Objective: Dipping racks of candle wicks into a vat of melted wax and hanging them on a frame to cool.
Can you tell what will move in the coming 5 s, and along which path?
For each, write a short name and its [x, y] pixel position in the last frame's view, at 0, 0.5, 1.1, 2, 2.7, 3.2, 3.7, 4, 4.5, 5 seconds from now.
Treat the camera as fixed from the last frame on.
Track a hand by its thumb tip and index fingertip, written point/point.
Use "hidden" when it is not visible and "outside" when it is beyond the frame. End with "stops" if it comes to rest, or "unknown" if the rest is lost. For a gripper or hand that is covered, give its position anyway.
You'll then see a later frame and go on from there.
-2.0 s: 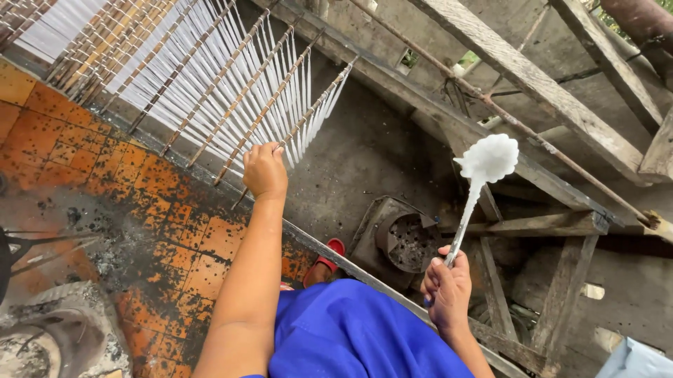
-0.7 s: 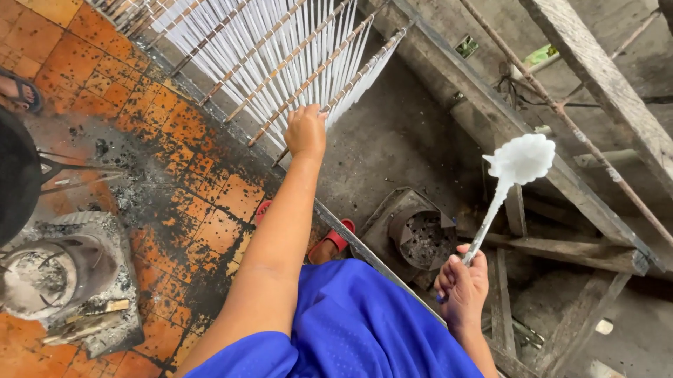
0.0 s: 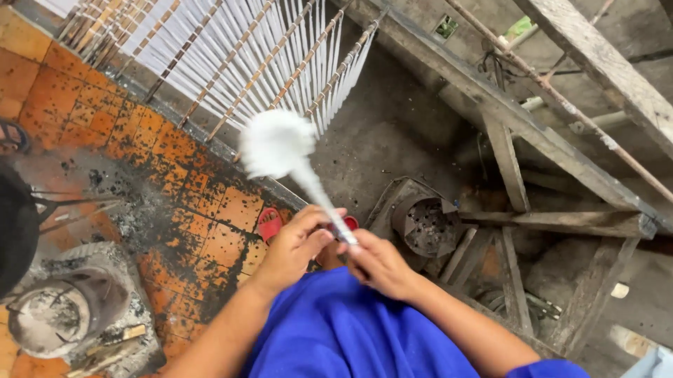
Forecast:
wax-coated metal pasta spoon: [302, 175] [125, 209] [126, 214] [138, 232] [61, 259] outside outside outside outside outside
left hand: [326, 228]/[336, 209] [167, 224]/[177, 223] [151, 227]/[160, 226] [159, 248]/[167, 247] [83, 270]/[101, 263] outside outside outside outside outside
right hand: [353, 247]/[343, 253] [320, 167]/[312, 154] [305, 160]/[297, 140] [308, 165]/[306, 151] [335, 143]/[337, 152] outside outside outside outside outside

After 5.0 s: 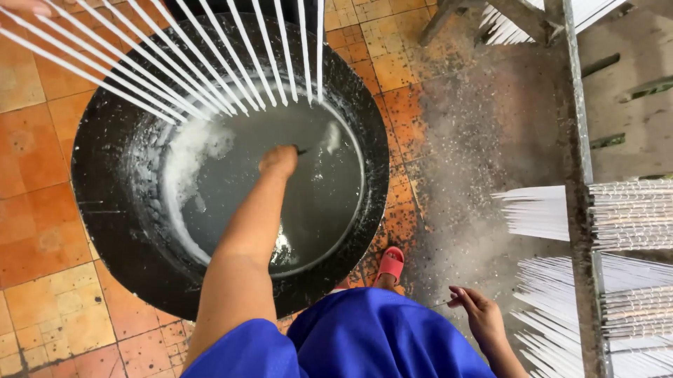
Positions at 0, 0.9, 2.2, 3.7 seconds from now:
wax-coated metal pasta spoon: [305, 150] [278, 191] [296, 256] [200, 342]
left hand: [287, 157]/[291, 154] [257, 207]/[266, 204] [266, 267]/[272, 264] [248, 361]/[221, 351]
right hand: [459, 291]/[451, 289] [449, 277]/[446, 269] [439, 271]/[436, 259] [448, 316]/[428, 302]

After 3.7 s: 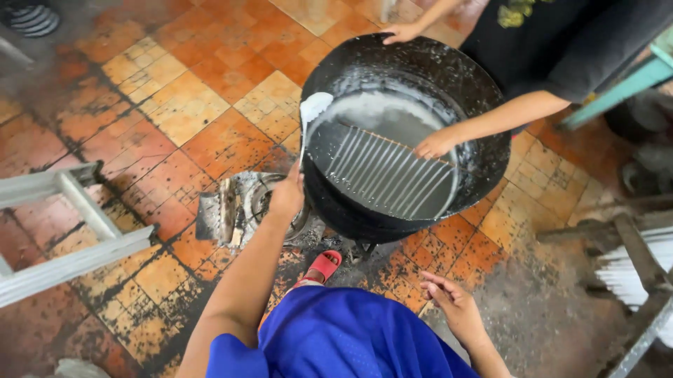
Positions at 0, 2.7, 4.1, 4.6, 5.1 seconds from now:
wax-coated metal pasta spoon: [304, 139] outside [331, 111] [326, 94] [324, 97]
scraper with red and wooden handle: hidden hidden [264, 54] [306, 65] [310, 73]
left hand: [301, 177]/[296, 159] outside [257, 69]/[261, 52] [294, 76]/[304, 74] [298, 83]/[307, 82]
right hand: [431, 285]/[423, 273] outside [331, 126]/[332, 122] [324, 107]/[329, 104] [322, 110]/[328, 105]

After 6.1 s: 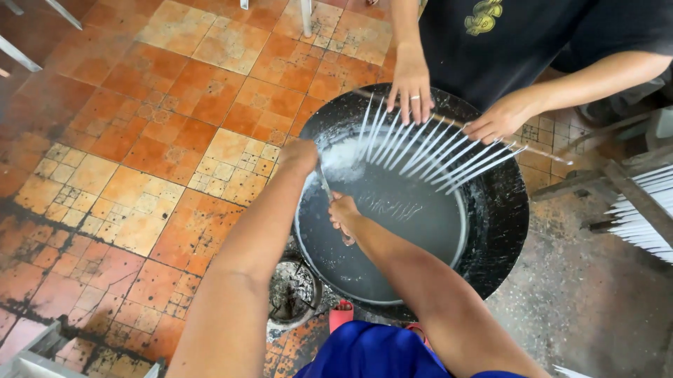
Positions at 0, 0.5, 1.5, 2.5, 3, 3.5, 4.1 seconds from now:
wax-coated metal pasta spoon: [327, 189] [344, 184] [346, 176] [350, 176] [343, 168] stops
scraper with red and wooden handle: hidden hidden [333, 150] [336, 164] [329, 158] [329, 163] [319, 151]
left hand: [307, 153]/[308, 160] [333, 154]/[330, 154] [321, 139]/[324, 142] [333, 167]/[335, 167] [327, 160]/[331, 159] [325, 167]/[328, 168] [315, 156]/[313, 163]
right hand: [333, 200]/[330, 192] [349, 195]/[347, 189] [355, 190]/[351, 184] [350, 182]/[352, 173] [345, 183]/[343, 165] [342, 182]/[344, 167] [356, 189]/[347, 164]

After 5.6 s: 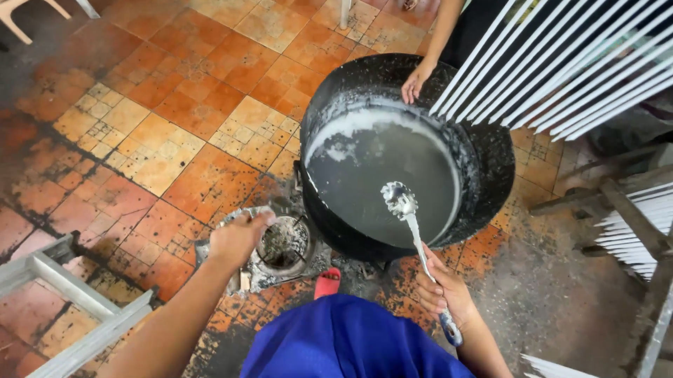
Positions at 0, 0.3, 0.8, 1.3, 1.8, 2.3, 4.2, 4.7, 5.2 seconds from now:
wax-coated metal pasta spoon: [420, 250] [444, 333] outside outside outside outside hidden hidden [408, 216]
scraper with red and wooden handle: [258, 219] [303, 206] [325, 194] outside outside hidden hidden hidden hidden
left hand: [257, 236]/[268, 214] [291, 208]/[297, 203] [331, 204]/[335, 190] outside outside outside unknown
right hand: [428, 264]/[416, 241] [454, 360]/[439, 326] outside/[430, 369] outside outside outside outside outside outside

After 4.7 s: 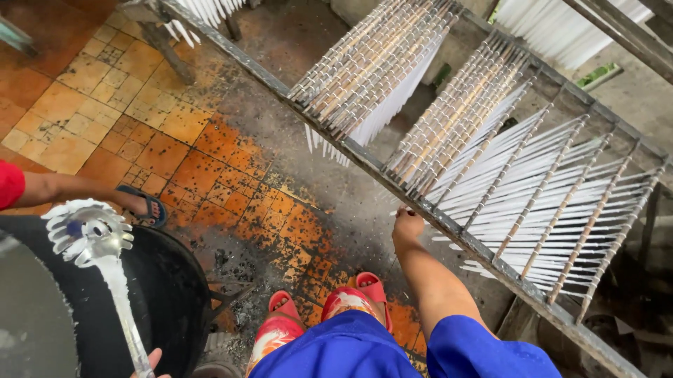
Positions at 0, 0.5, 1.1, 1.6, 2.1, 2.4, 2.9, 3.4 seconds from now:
wax-coated metal pasta spoon: hidden outside outside [71, 304] outside [41, 329] outside [86, 357]
right hand: [404, 209]/[401, 214] [361, 271]/[365, 262] [1, 294]/[47, 259] [35, 265]/[50, 244] [23, 270]/[32, 251] [24, 272]/[34, 252] [33, 270]/[46, 253] [29, 273]/[44, 255]

